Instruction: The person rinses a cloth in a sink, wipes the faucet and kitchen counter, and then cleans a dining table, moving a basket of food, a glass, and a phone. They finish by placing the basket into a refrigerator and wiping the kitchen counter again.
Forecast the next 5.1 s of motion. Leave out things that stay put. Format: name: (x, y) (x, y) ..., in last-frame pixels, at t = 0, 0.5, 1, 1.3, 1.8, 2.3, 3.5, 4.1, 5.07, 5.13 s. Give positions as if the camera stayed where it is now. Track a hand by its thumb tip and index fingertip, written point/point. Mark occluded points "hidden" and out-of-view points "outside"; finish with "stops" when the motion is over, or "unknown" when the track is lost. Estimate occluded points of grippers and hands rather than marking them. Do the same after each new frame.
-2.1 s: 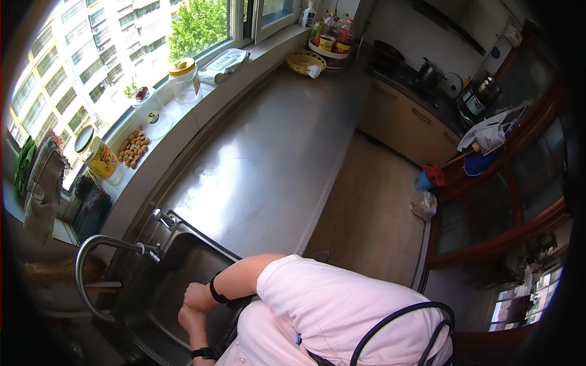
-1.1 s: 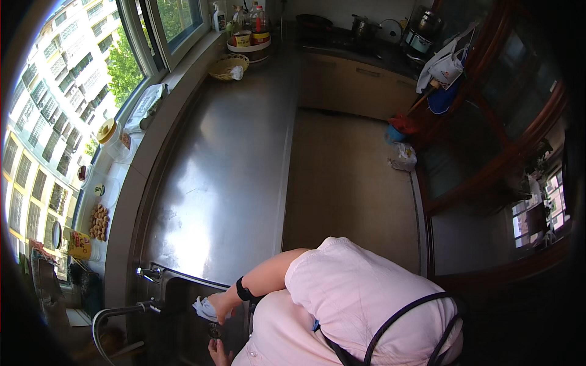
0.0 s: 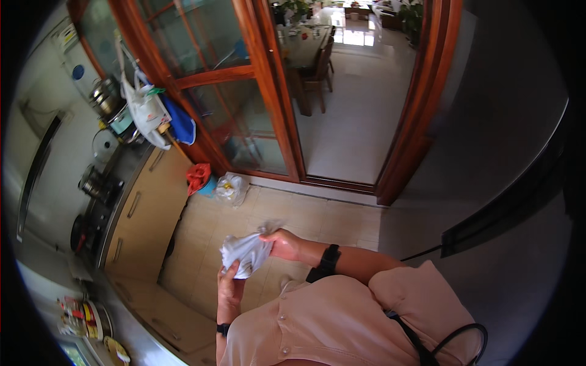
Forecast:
white cloth: (245, 253) (288, 161) (324, 117) (330, 87) (351, 64) (337, 41) (304, 61) (290, 57) (275, 73) (289, 70)
white cloth: hidden hidden hidden hidden (296, 66) (307, 44) hidden hidden hidden hidden
yellow wicker basket of flatbread: hidden hidden (279, 55) (279, 55) (279, 55) (279, 55) (279, 55) (278, 56) (270, 65) (270, 64)
left hand: (236, 265)/(233, 252) (271, 156)/(278, 154) (312, 108)/(311, 110) (306, 78)/(308, 81) (290, 62)/(292, 63) (302, 43)/(301, 41) (295, 64)/(292, 68) (283, 68)/(280, 71) (285, 78)/(280, 83) (284, 77)/(279, 82)
right hand: (257, 239)/(249, 240) (306, 146)/(302, 148) (336, 106)/(332, 111) (339, 80)/(336, 83) (354, 58)/(348, 61) (334, 36)/(337, 41) (310, 63)/(302, 60) (292, 61)/(286, 58) (278, 74)/(270, 75) (294, 70)/(288, 72)

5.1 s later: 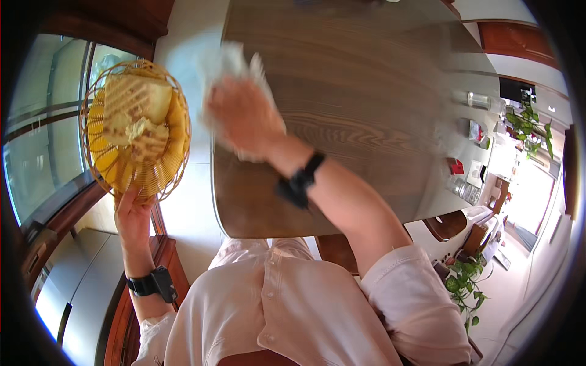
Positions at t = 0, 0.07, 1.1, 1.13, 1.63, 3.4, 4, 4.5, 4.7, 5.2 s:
white cloth: (236, 96) (241, 152) (408, 184) (415, 184) (426, 175) (436, 171) (464, 164) (439, 180) (452, 186) (461, 178)
yellow wicker basket of flatbread: (136, 131) (139, 126) (306, 120) stops
glass mug with handle: (464, 190) (464, 190) (464, 190) (464, 190) (464, 190) (464, 190) (454, 172) (440, 157) (447, 163) (462, 169)
left hand: (130, 186)/(127, 167) (131, 184)/(128, 164) (241, 162)/(245, 147) (246, 169)/(251, 154) (425, 192)/(427, 178) (462, 198)/(479, 184) (453, 179)/(466, 159) (440, 165)/(451, 142) (446, 168)/(464, 147) (476, 178)/(487, 167)
right hand: (230, 110)/(221, 83) (226, 181)/(207, 165) (389, 195)/(401, 176) (402, 190)/(416, 173) (410, 188)/(429, 166) (427, 188)/(436, 179) (457, 169)/(467, 155) (432, 198)/(439, 180) (446, 203)/(451, 188) (455, 201)/(457, 191)

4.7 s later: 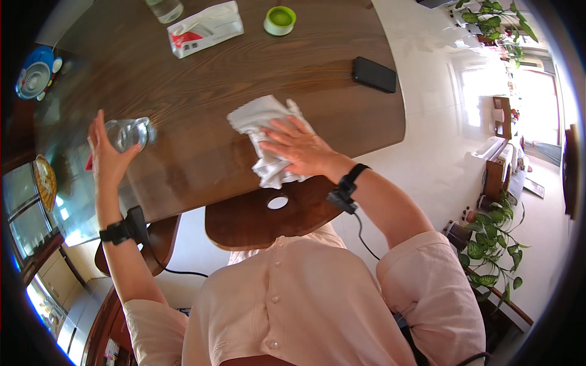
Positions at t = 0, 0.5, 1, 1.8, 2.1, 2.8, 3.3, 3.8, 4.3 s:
white cloth: (271, 139) (297, 116) (354, 111) (340, 32) (294, 70) (297, 1) (248, 62) outside (349, 41)
black smartphone: (375, 75) (383, 78) (320, 98) (341, 84) stops
green and white lid: (280, 20) (280, 20) (280, 20) (298, 34) (256, 89) (282, 65) stops
white and red tissue pack: (205, 29) (205, 29) (205, 29) (205, 29) (205, 29) (205, 29) (183, 82) (195, 80) (195, 80)
left hand: (132, 141)/(106, 108) (368, 96)/(377, 63) (304, 124)/(292, 91) (291, 48)/(272, 34) (251, 101)/(224, 98) (251, 9)/(225, 4) (214, 87)/(206, 90) (343, 101)/(335, 99) (363, 65)/(355, 61)
right hand: (286, 173)/(261, 145) (324, 160)/(309, 141) (368, 132)/(349, 119) (353, 49)/(333, 34) (316, 75)/(297, 81) (319, 11)/(295, 6) (265, 64)/(234, 74) outside (374, 33)/(358, 41)

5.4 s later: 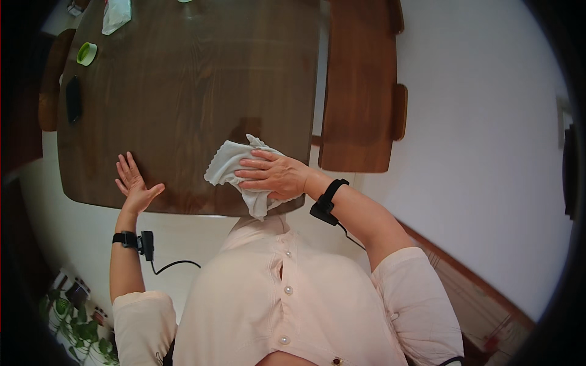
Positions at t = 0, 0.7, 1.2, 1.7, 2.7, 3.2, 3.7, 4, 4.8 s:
white cloth: (247, 174) (247, 119) (246, 115) (253, 118) (185, 230) (219, 130) (175, 156) (200, 110) (207, 97)
tall clear water bottle: outside outside outside outside (108, 215) (113, 228) (118, 238) stops
left hand: (160, 188)/(126, 154) (159, 231)/(125, 189) (159, 278)/(128, 228) (168, 231)/(139, 208) (129, 237)/(111, 237) (122, 241)/(107, 243) (190, 248)/(150, 252) stops
right hand: (270, 195)/(243, 187) (267, 136)/(239, 122) (254, 121)/(238, 105) (255, 108)/(245, 93) (202, 251)/(178, 237) (220, 139)/(214, 121) (175, 177)/(167, 153) (195, 121)/(196, 99) (198, 103)/(203, 82)

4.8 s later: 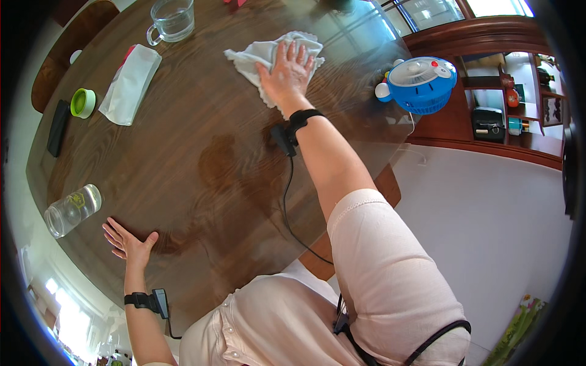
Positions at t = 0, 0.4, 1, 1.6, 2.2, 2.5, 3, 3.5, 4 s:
white cloth: (275, 66) (300, 112) (311, 103) (303, 123) (329, 91) (234, 103) (282, 104) (288, 100) (329, 93)
right hand: (258, 65)/(285, 42) (291, 117)/(312, 92) (300, 105)/(315, 89) (300, 120)/(306, 109) (316, 80)/(330, 70) (230, 109)/(230, 88) (282, 101)/(284, 87) (289, 97)/(289, 85) (314, 87)/(332, 72)

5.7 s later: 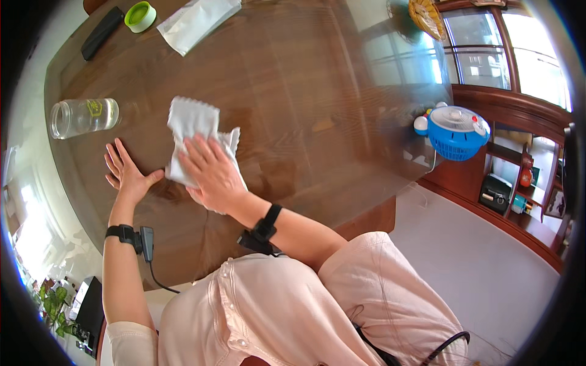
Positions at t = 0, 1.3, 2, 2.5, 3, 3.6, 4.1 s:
white cloth: (201, 148) (210, 188) (310, 169) (310, 169) (318, 172) stops
left hand: (160, 175)/(115, 139) (169, 154)/(121, 123) (144, 151)/(107, 126) (153, 207)/(129, 195) (228, 216)/(179, 206) unknown
right hand: (193, 185)/(186, 148) (209, 218)/(207, 197) (296, 193)/(299, 174) (304, 192)/(308, 166) (440, 155)/(438, 152) (437, 145)/(432, 146) (441, 146)/(439, 143)

